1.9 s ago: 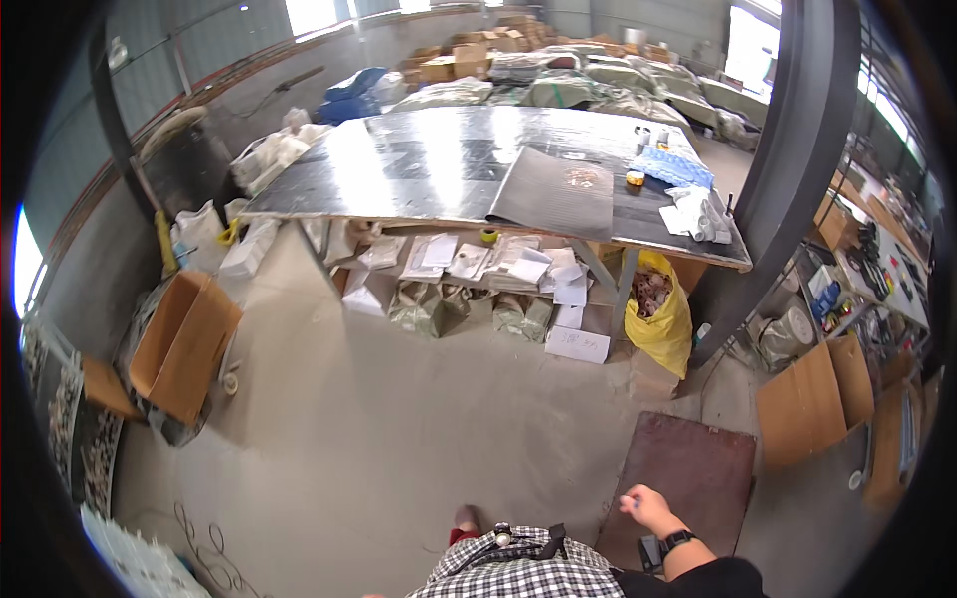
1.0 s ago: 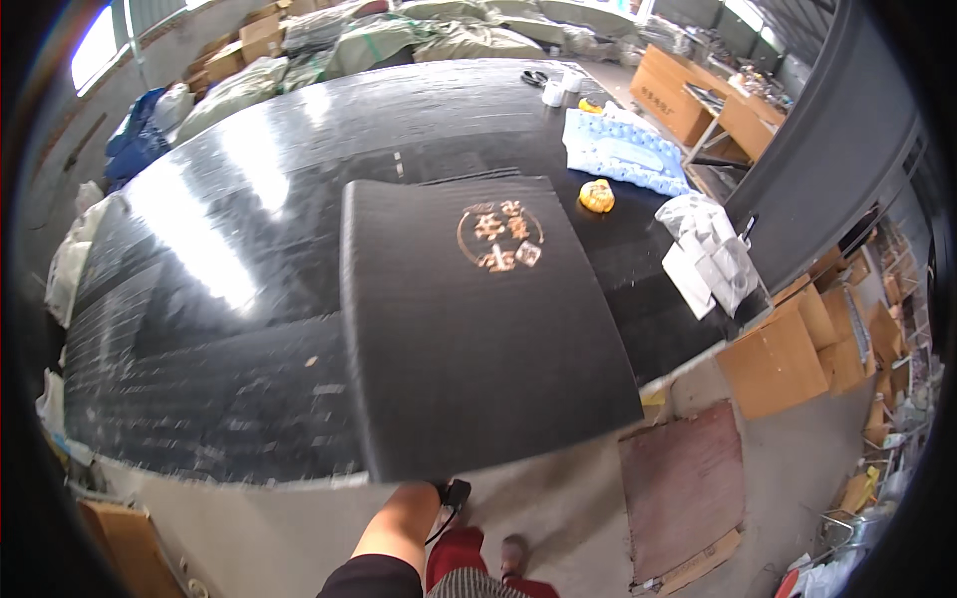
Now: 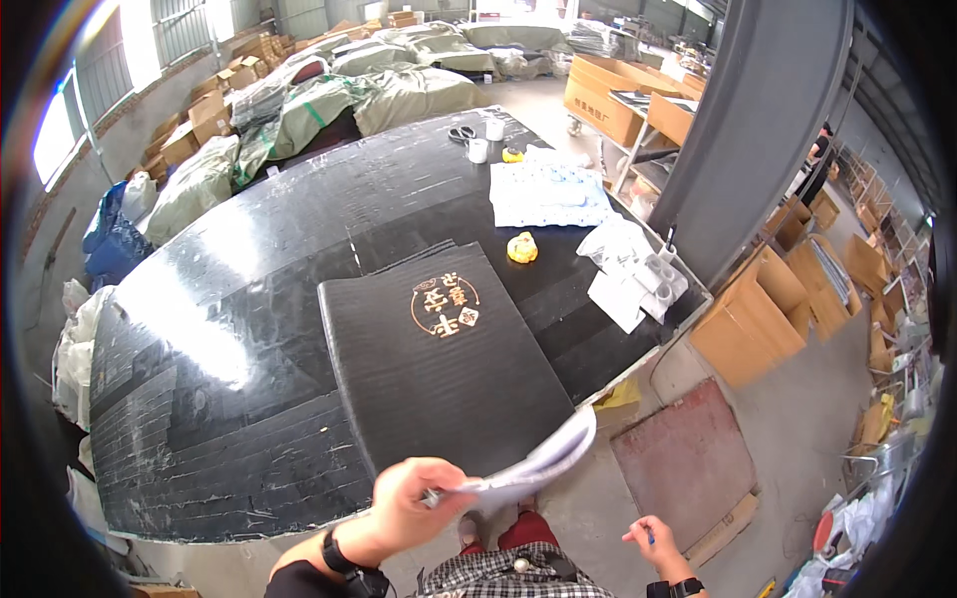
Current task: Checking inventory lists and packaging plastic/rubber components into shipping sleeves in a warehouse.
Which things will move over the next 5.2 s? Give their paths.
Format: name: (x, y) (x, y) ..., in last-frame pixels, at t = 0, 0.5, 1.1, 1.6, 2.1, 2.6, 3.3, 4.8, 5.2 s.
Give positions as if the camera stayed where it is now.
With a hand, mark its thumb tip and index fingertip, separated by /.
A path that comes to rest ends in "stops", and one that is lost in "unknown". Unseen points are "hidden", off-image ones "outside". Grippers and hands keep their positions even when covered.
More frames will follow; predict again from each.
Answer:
white paper notepad: (526, 466) (468, 386) (459, 351) (457, 347) (459, 358) (456, 349) (457, 356) (455, 356) (464, 361)
blue pen: (650, 535) (617, 418) (534, 427) (538, 409) (527, 365) (539, 403) (529, 422) (534, 391) (581, 397)
left hand: (475, 499)/(461, 484) (476, 406)/(469, 402) (435, 272)/(439, 267) (425, 306)/(430, 283) (419, 335)/(418, 337) (419, 333)/(415, 323) (422, 346)/(421, 345) (421, 349)/(412, 337) (430, 347)/(427, 319)
right hand: (632, 529)/(633, 530) (596, 425)/(600, 416) (524, 424)/(517, 421) (528, 410)/(514, 403) (513, 386)/(515, 362) (520, 416)/(522, 406) (521, 431)/(511, 418) (498, 390)/(506, 388) (552, 382)/(551, 379)

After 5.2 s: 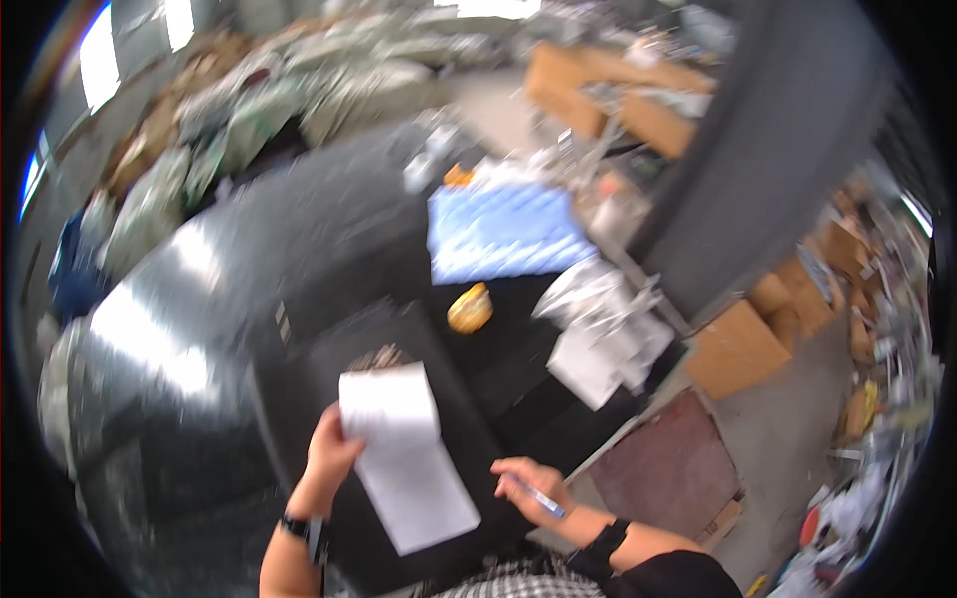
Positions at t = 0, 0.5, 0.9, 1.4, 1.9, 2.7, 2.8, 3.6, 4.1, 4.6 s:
white paper notepad: (404, 453) (388, 426) (406, 477) outside (399, 597) hidden hidden hidden hidden hidden
blue pen: (535, 496) (573, 502) (595, 526) outside outside outside outside (702, 585) hidden hidden
left hand: (365, 442)/(358, 409) (360, 448)/(349, 427) (343, 475)/(343, 465) outside outside outside/(441, 594) outside (690, 564)/(690, 552) (769, 546)/(766, 544) (768, 536)/(765, 536)
right hand: (502, 482)/(500, 477) (557, 492)/(554, 479) (580, 532)/(600, 499) outside outside outside outside outside unknown

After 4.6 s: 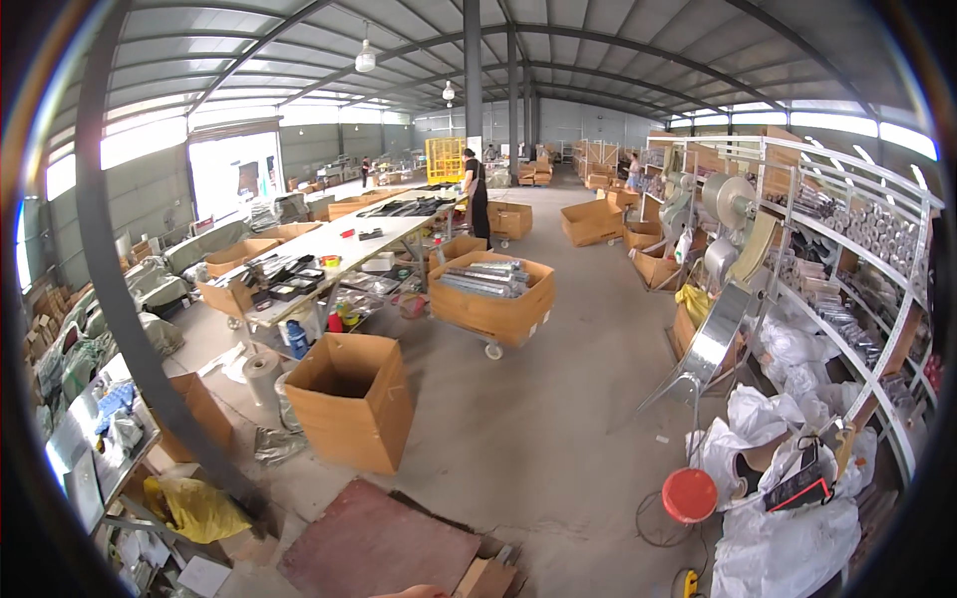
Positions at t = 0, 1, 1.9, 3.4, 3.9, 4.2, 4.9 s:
left hand: outside (496, 362)/(498, 366) (403, 312)/(401, 314) (359, 283)/(359, 286) stops
right hand: outside (534, 350)/(525, 358) (537, 213)/(525, 210) (457, 226)/(448, 233) (474, 204)/(466, 200) (475, 206)/(468, 203) (472, 214)/(465, 214)

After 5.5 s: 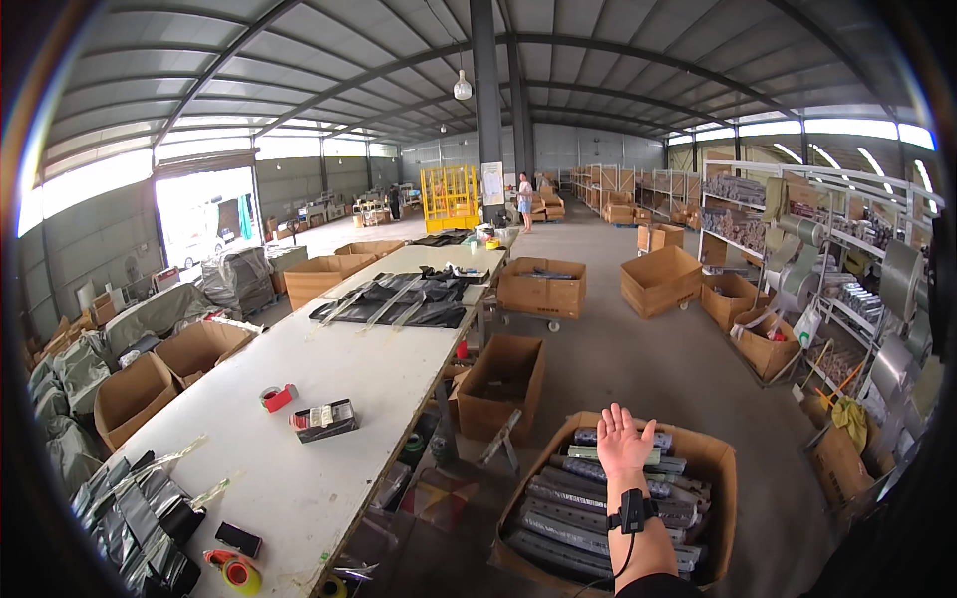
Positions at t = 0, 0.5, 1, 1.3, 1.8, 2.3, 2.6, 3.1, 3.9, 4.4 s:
left hand: outside outside (242, 568)/(249, 569) (292, 587)/(297, 587) outside outside outside outside unknown
right hand: (655, 420)/(619, 405) (643, 430)/(604, 418) (628, 461)/(592, 456) (629, 474)/(595, 470) (608, 499)/(577, 499) (582, 542)/(570, 552) (581, 556)/(580, 566) (546, 555)/(553, 562) (494, 562)/(502, 570) (496, 586)/(501, 593)

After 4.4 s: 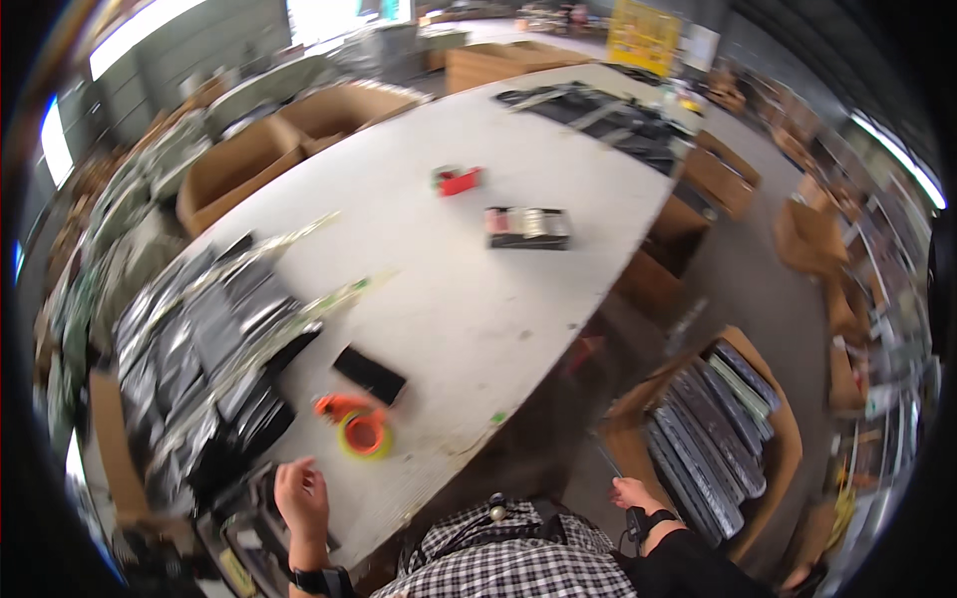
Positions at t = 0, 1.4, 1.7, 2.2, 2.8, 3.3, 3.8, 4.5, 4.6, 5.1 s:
black smartphone: (369, 374) (359, 385) (363, 385) (346, 494) (338, 497) (338, 497) (344, 498) (255, 581) (245, 580) (225, 548)
small black box of labels: (528, 227) (519, 237) (545, 222) (560, 206) stops
orange tape dispenser with yellow tape: (357, 426) (357, 426) (357, 426) (357, 426) (358, 426) (323, 430) (326, 431) (327, 414) stops
left hand: (315, 477)/(312, 468) (400, 380)/(361, 370) (397, 388)/(355, 389) (382, 490)/(333, 498) (414, 447)/(375, 438) (372, 459)/(328, 448) (378, 501)/(331, 517) (284, 590)/outside (271, 590)/(232, 596) (249, 566)/(215, 563)
right hand: (612, 478)/(608, 485) (553, 262)/(542, 212) (571, 243)/(568, 200) (570, 326)/(562, 322) (539, 400)/(533, 397) (524, 395)/(516, 392) (380, 435)/(358, 435) (473, 401)/(445, 384) (486, 396)/(463, 371) (494, 398)/(471, 369)

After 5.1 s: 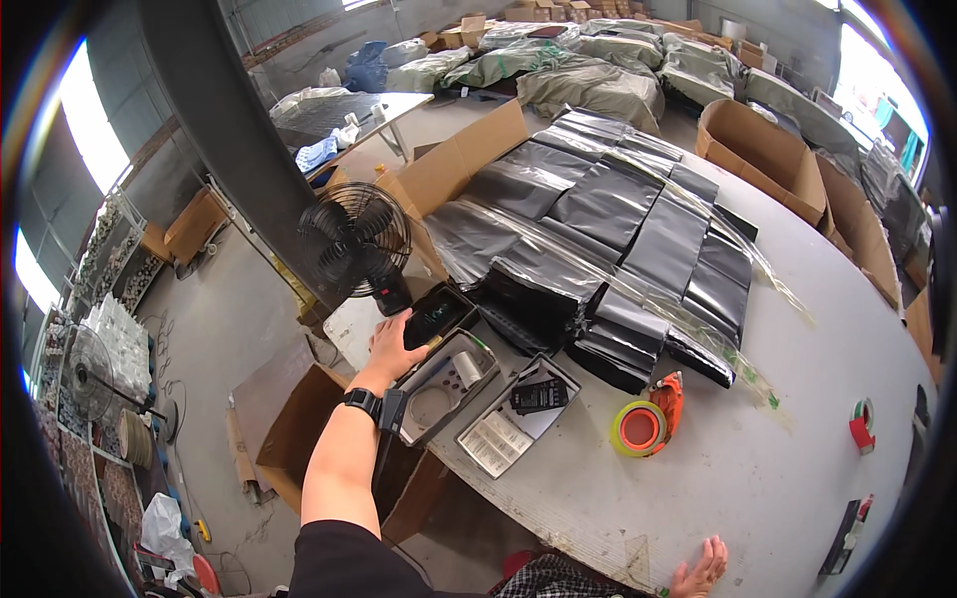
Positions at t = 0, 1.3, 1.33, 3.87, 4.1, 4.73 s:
left hand: (425, 352)/(409, 310) outside outside unknown
right hand: (680, 568)/(709, 541) outside outside unknown

